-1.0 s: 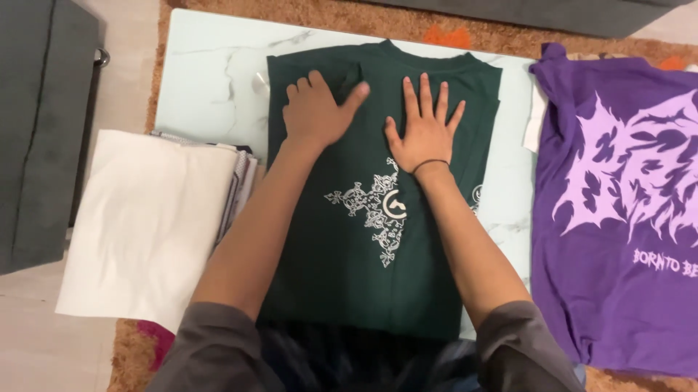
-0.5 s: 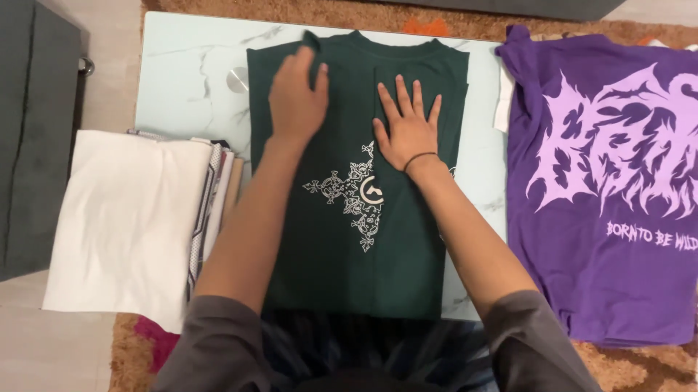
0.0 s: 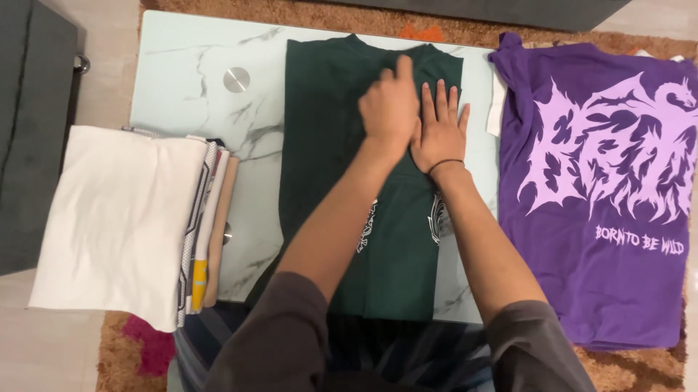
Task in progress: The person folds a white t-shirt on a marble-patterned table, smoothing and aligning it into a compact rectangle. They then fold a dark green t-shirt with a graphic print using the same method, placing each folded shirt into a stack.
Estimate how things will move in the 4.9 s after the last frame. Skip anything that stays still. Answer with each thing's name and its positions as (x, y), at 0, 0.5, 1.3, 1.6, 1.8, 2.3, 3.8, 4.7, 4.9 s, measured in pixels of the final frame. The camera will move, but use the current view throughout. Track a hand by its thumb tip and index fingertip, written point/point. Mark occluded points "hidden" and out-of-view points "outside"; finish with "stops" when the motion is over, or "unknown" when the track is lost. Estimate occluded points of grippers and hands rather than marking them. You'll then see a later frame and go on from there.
left hand: (408, 82)/(403, 73) (375, 84)/(375, 69) (320, 114)/(319, 79) (333, 113)/(337, 87) (331, 102)/(336, 73) (345, 118)/(342, 74) (346, 109)/(335, 70) (354, 106)/(340, 56) (354, 106)/(340, 55)
right hand: (415, 120)/(426, 85) (422, 130)/(432, 87) (446, 113)/(446, 106) (447, 128)/(450, 118) (450, 129)/(449, 117) (440, 150)/(452, 120) (467, 159)/(470, 129) (426, 200)/(435, 194) (438, 202)/(447, 210)

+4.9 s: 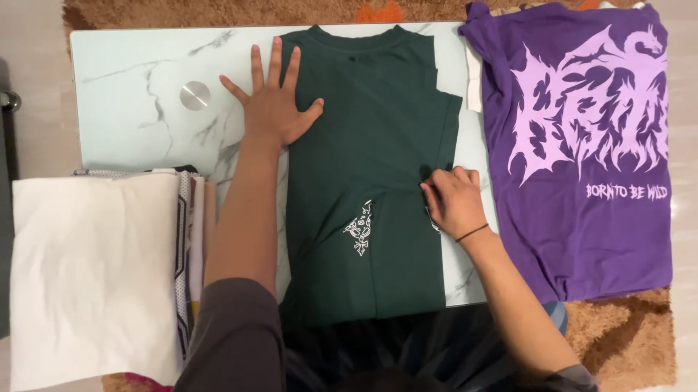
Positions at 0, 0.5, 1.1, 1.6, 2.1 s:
left hand: (322, 101)/(297, 48) (328, 98)/(310, 54) (326, 94)/(313, 56) (322, 93)/(313, 59) (309, 87)/(310, 54)
right hand: (426, 185)/(437, 192) (464, 133)/(468, 140) (468, 109)/(478, 111) (471, 119)/(483, 109) (385, 133)/(391, 97)

